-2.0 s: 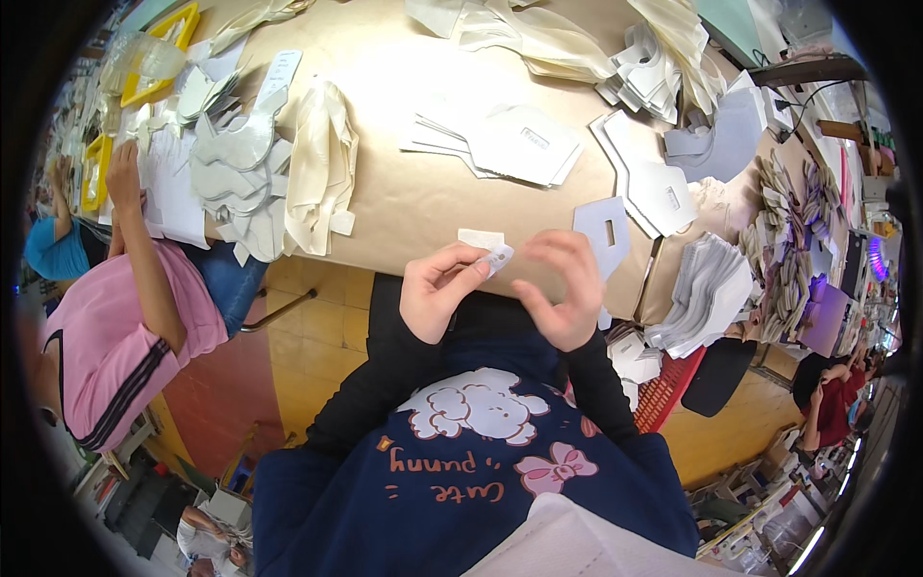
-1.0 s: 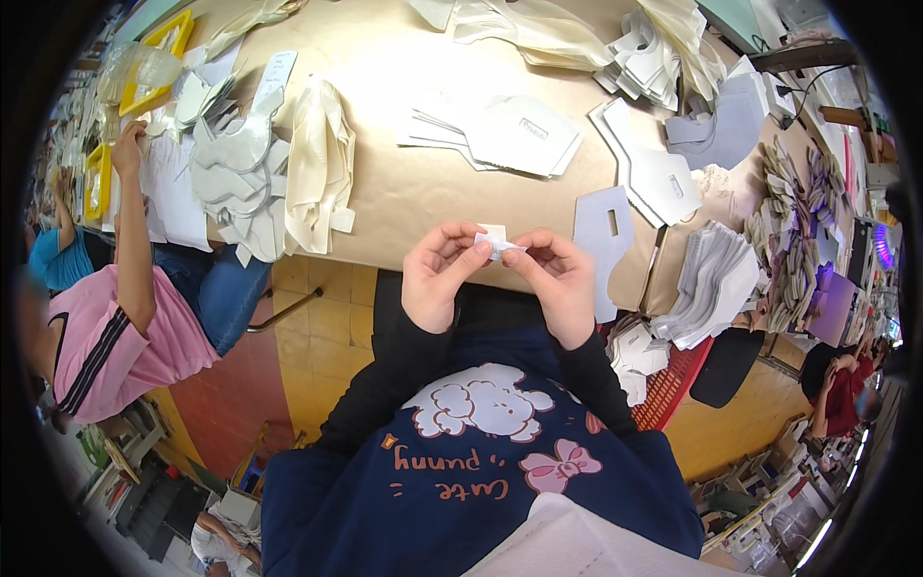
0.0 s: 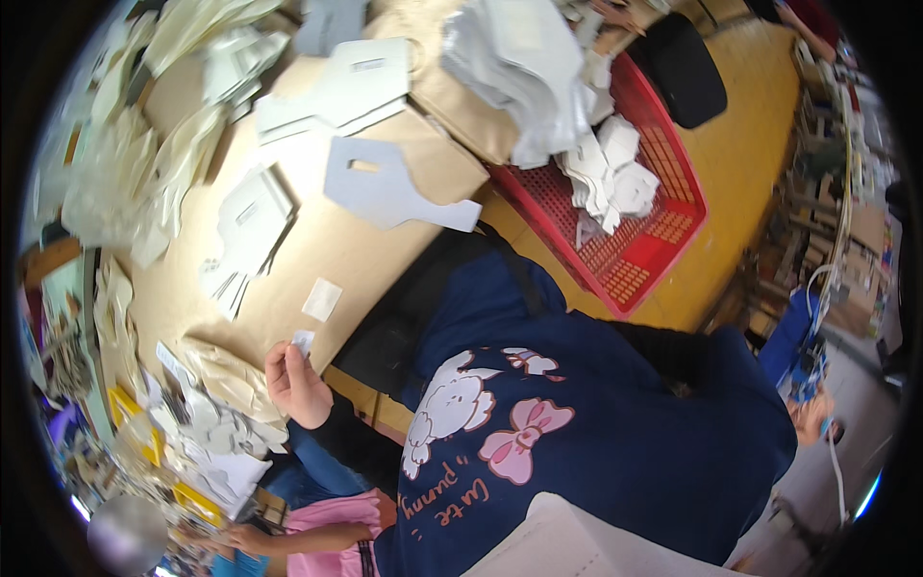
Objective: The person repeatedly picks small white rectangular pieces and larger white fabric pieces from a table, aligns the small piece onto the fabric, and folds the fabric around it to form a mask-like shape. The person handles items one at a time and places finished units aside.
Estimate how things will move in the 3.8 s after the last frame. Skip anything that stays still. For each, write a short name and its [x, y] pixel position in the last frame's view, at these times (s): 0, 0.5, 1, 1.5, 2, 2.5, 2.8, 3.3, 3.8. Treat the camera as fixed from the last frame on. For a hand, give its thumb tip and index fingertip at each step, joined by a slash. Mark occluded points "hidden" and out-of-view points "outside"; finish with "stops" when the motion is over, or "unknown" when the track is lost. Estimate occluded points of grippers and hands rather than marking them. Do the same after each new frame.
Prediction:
small printed label: [303, 342] [331, 331] [357, 300] [350, 311] [353, 286] [336, 301] stops
left hand: [288, 351]/[285, 342] [312, 338]/[307, 327] [358, 318]/[351, 296] [354, 314]/[350, 304] [344, 317]/[330, 310] [348, 322]/[338, 312] [350, 323]/[340, 314] [350, 323]/[341, 316] [347, 324]/[332, 302]
right hand: [567, 297]/[565, 304] [537, 294]/[546, 308] [363, 306]/[338, 277] [359, 298]/[351, 292] [360, 284]/[359, 279] [339, 294]/[350, 290] stops

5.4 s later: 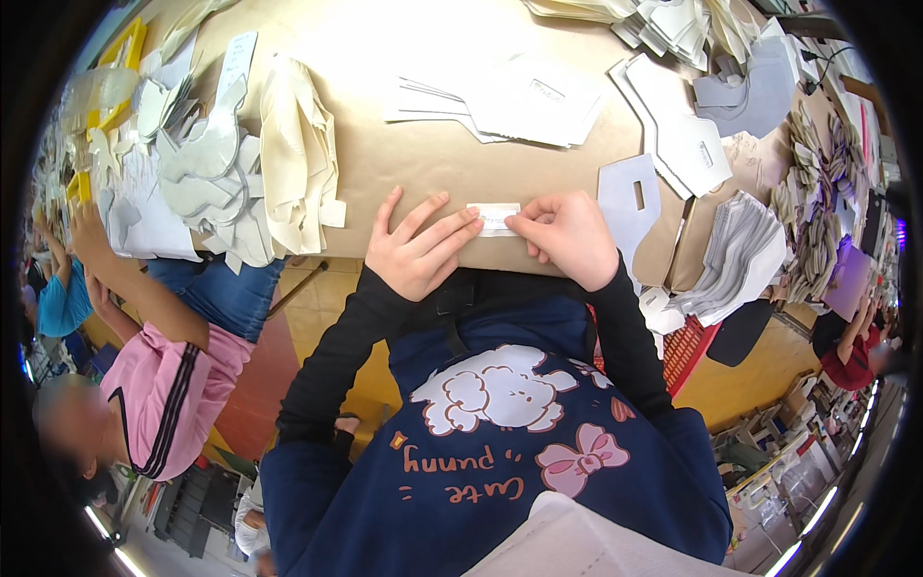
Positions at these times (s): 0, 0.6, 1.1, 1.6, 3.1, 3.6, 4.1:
white slotted fabric piece with gray back: [629, 205] [629, 205] [629, 205] [629, 205] [706, 199] [494, 255] [493, 230]
left hand: [448, 246]/[476, 220] [449, 237]/[477, 213] [451, 239]/[478, 214] [455, 236]/[493, 216] [485, 250]/[490, 212] [465, 259]/[438, 195] [472, 220]/[465, 213]
right hand: [509, 220]/[521, 232] [510, 232]/[520, 203] [520, 243]/[514, 204] [565, 230]/[561, 200] [717, 222]/[714, 186] [538, 252]/[529, 223] [530, 219]/[539, 232]

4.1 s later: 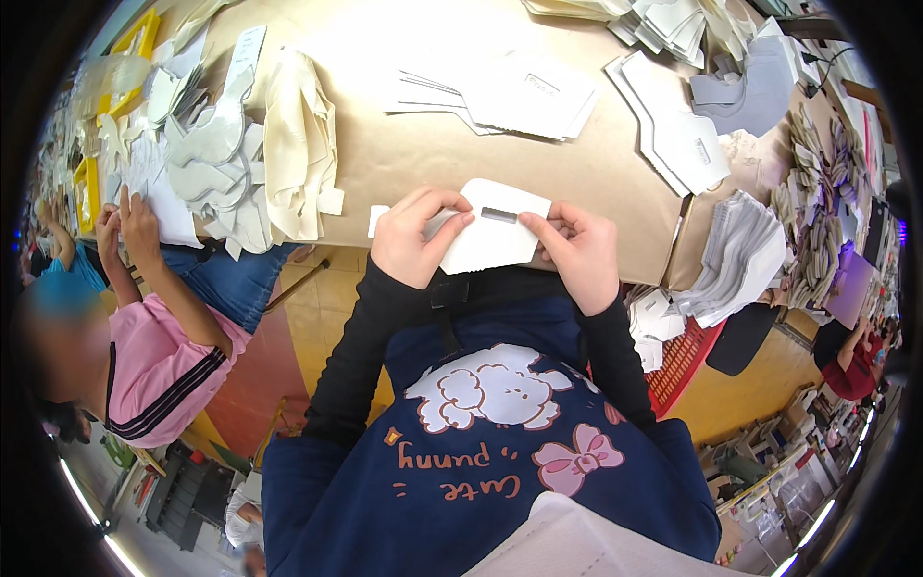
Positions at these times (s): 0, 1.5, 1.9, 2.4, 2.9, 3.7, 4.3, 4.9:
white slotted fabric piece with gray back: [487, 228] [482, 229] [480, 249] [480, 229] stops
left hand: [467, 217]/[460, 210] [463, 221]/[447, 207] [458, 248]/[453, 234] [459, 219]/[447, 203] [461, 222]/[452, 213] [461, 221]/[450, 212] [460, 219]/[449, 209] [469, 221]/[465, 205]
right hand: [524, 219]/[535, 232] [519, 228]/[534, 232] [514, 250]/[522, 238] [514, 222]/[521, 228] [513, 221]/[522, 229] [512, 222]/[521, 230] [510, 223]/[524, 231] [518, 223]/[531, 209]

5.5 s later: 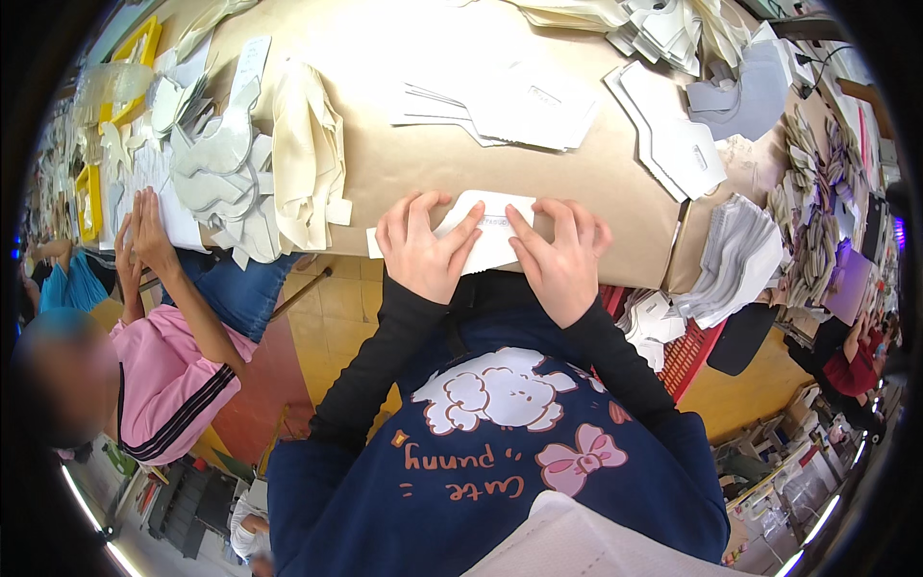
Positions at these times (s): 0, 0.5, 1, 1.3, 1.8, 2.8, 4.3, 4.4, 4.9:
small printed label: [495, 221] [517, 228] [539, 235] [551, 240] [714, 151] [714, 151] hidden hidden hidden
white slotted fabric piece with gray back: [487, 234] [494, 261] [516, 287] [543, 264] [721, 153] stops
white slotted fabric piece with label: [528, 105] [528, 105] [528, 105] [528, 105] [522, 101] [509, 227] [674, 140] stops
white slotted fabric piece with gray back: hidden hidden hidden hidden hidden [532, 104] [525, 111] [522, 118] [514, 218]
cream tape patch with printed label: hidden hidden hidden hidden hidden [548, 97] hidden hidden [524, 206]
left hand: [473, 234]/[478, 205] [469, 253]/[468, 239] [497, 273]/[495, 258] [477, 231]/[460, 200] [507, 115]/[482, 68] [491, 244]/[501, 226] [509, 142]/[493, 113] [506, 140]/[494, 113] [474, 226]/[479, 211]
right hand: [520, 243]/[511, 217] [530, 253]/[540, 209] [529, 277]/[527, 268] [582, 254]/[577, 248] [675, 217]/[703, 193] [547, 248]/[538, 231] [627, 204]/[641, 172] [602, 182]/[618, 149] [565, 205]/[576, 189]

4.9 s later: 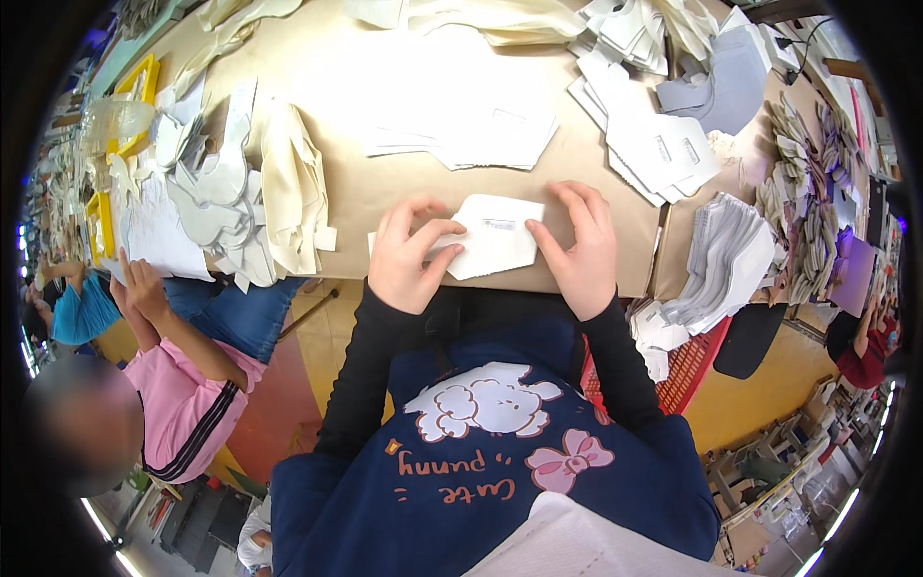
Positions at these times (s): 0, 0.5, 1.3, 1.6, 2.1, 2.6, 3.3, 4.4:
white slotted fabric piece with gray back: [489, 237] [488, 239] [486, 242] [493, 231] [526, 236] [515, 244] [512, 247] [589, 225]
cream tape patch with printed label: [500, 224] [499, 227] [499, 231] [516, 224] [525, 230] [510, 238] [509, 234] [487, 249]
left hand: [452, 246]/[455, 232] [458, 267]/[482, 238] [460, 243]/[457, 217] [470, 274]/[477, 270] [486, 273]/[496, 257] [486, 279]/[489, 271] [492, 280]/[482, 256] [457, 242]/[461, 234]
right hand: [540, 220]/[550, 204] [525, 265]/[513, 241] [549, 244]/[550, 224] [508, 294]/[509, 269] [515, 278]/[510, 261] [509, 284]/[505, 272] [512, 281]/[503, 269] [640, 223]/[644, 207]

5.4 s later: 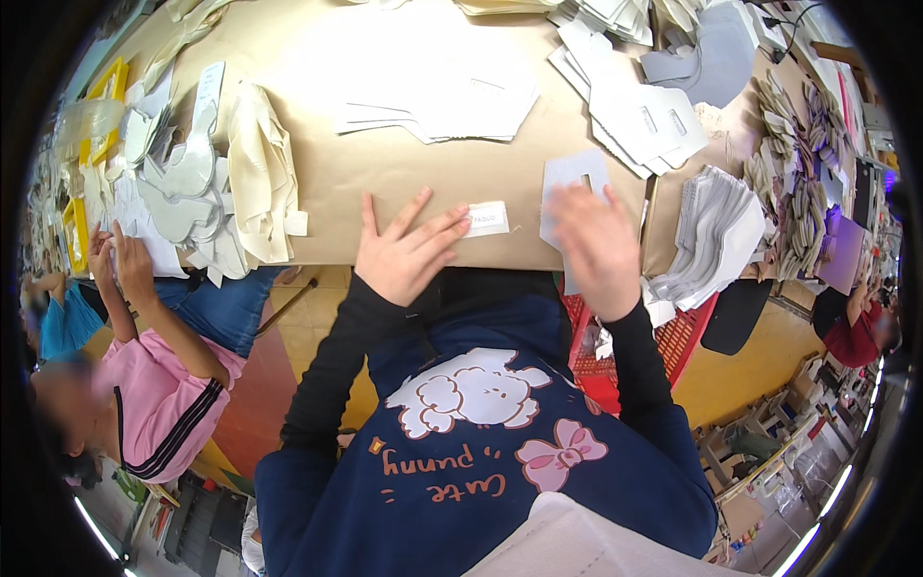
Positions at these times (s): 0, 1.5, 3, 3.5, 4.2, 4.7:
white slotted fabric piece with gray back: [573, 193] [476, 245] [477, 233] stops
left hand: [447, 250]/[463, 223] [452, 245]/[440, 221] [459, 234]/[451, 231] stops
right hand: [563, 236]/[549, 207] [520, 235]/[523, 198] unknown

